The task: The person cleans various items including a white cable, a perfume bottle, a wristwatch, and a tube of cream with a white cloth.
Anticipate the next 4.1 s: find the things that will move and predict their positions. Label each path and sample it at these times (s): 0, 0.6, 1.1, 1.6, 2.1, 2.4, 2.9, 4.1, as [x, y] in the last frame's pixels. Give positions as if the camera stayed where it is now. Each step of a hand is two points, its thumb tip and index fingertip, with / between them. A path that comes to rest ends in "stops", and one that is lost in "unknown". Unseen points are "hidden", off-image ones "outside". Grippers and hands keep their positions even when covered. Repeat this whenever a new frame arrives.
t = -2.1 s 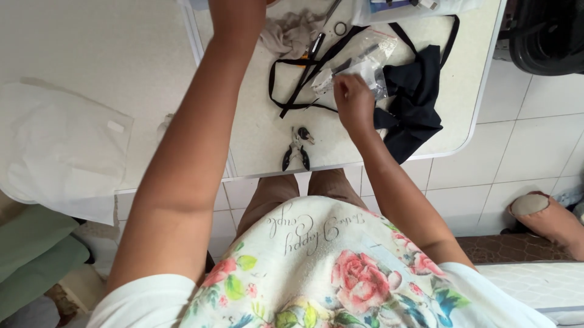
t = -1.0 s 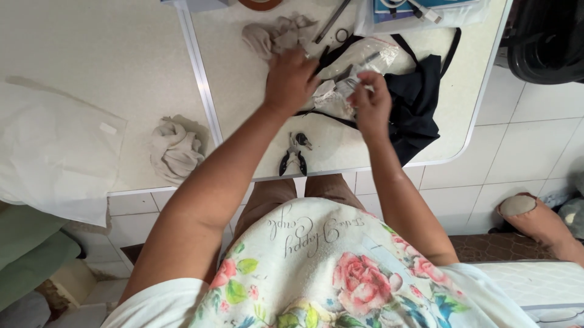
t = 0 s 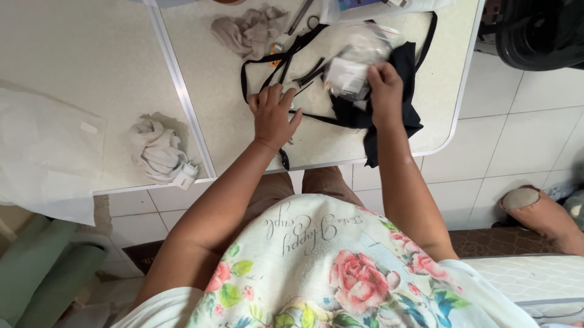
clear plastic bag with white label: [358, 62] [402, 73] stops
black pen barrel: [315, 72] [333, 59] [337, 64] [296, 85] [273, 102] [281, 106] [307, 119] [313, 125]
thin pen refill: hidden hidden hidden [313, 83] [313, 83] [327, 91] [362, 104] [372, 107]
left hand: [300, 110]/[294, 90] [316, 86]/[320, 74] [318, 75]/[323, 78] [295, 93]/[299, 91] [273, 108]/[278, 105] [281, 113]/[287, 110] [301, 129]/[308, 124] [304, 134]/[312, 128]
right hand: [371, 69]/[369, 76] [408, 89]/[412, 88] [360, 125]/[378, 113] [359, 121]/[356, 114] [333, 76]/[332, 68] [356, 85]/[357, 84] [401, 103]/[401, 102] [415, 98]/[417, 106]

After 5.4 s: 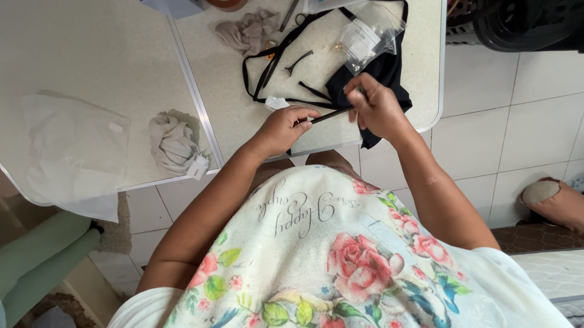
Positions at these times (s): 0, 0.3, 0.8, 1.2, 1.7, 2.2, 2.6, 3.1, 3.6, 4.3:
black pen barrel: [324, 117] [321, 115] [318, 112] [315, 110] [313, 109] [266, 75] [263, 78] [265, 87] [262, 49] hidden
translucent dark pen cap: hidden hidden hidden hidden hidden [332, 97] [314, 114] [300, 108] [286, 70] hidden
slim gray stick: [288, 15] [288, 15] [288, 15] [288, 15] [288, 15] [288, 15] [288, 15] [288, 15] [288, 15] outside
left hand: [311, 126]/[318, 115] [309, 122]/[315, 113] [307, 123]/[312, 113] [305, 122]/[310, 112] [303, 122]/[305, 115] [278, 88]/[277, 84] [276, 88]/[274, 82] [284, 98]/[287, 96] [276, 62]/[275, 57] outside
right hand: [348, 93]/[350, 93] [347, 99]/[350, 100] [342, 87]/[346, 99] [336, 86]/[335, 90] [333, 79]/[337, 97] [338, 99]/[321, 60] [321, 111]/[310, 85] [305, 103]/[304, 84] [321, 38]/[318, 44] [326, 38]/[326, 44]

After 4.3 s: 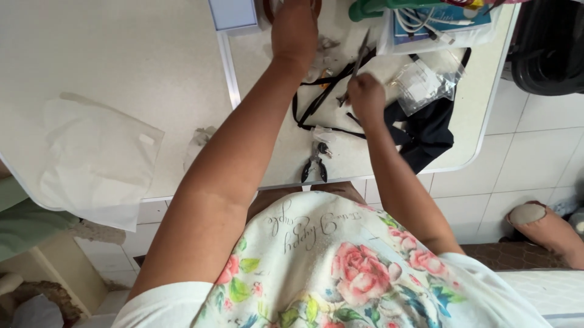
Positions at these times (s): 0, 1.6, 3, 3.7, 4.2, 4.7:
left hand: [307, 12]/[307, 9] [314, 132]/[317, 121] [291, 133]/[281, 116] [296, 126]/[291, 114] [304, 126]/[300, 116] [289, 129]/[284, 120]
right hand: [353, 82]/[351, 87] [349, 67]/[346, 59] unknown

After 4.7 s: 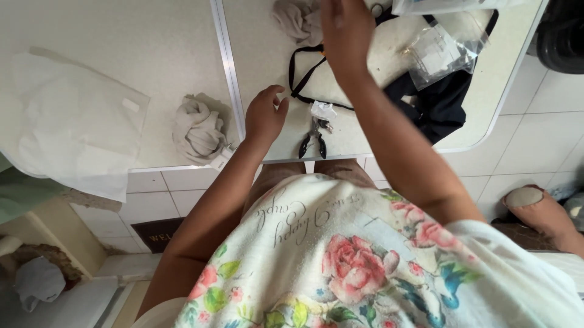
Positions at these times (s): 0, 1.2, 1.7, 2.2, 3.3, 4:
clear plastic bag with white label: [443, 53] [443, 53] [443, 53] [432, 60] [392, 99] [348, 145]
small orange button battery pack: hidden [316, 69] [310, 83] [294, 102] [327, 121] hidden
left hand: [287, 101]/[282, 91] [286, 106]/[293, 97] [298, 84]/[300, 74] [291, 83]/[296, 94] [328, 91]/[346, 107] [330, 129]/[337, 124]
right hand: outside [322, 71]/[315, 61] [313, 89]/[314, 79] [424, 73]/[446, 69] [379, 122]/[382, 114] [348, 141]/[359, 104]

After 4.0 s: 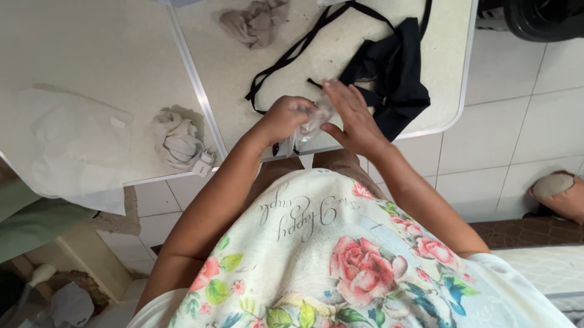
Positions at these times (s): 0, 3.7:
black fabric piece with straps: [395, 80] [381, 77]
right hand: [323, 126]/[326, 87] [394, 66]/[399, 50]

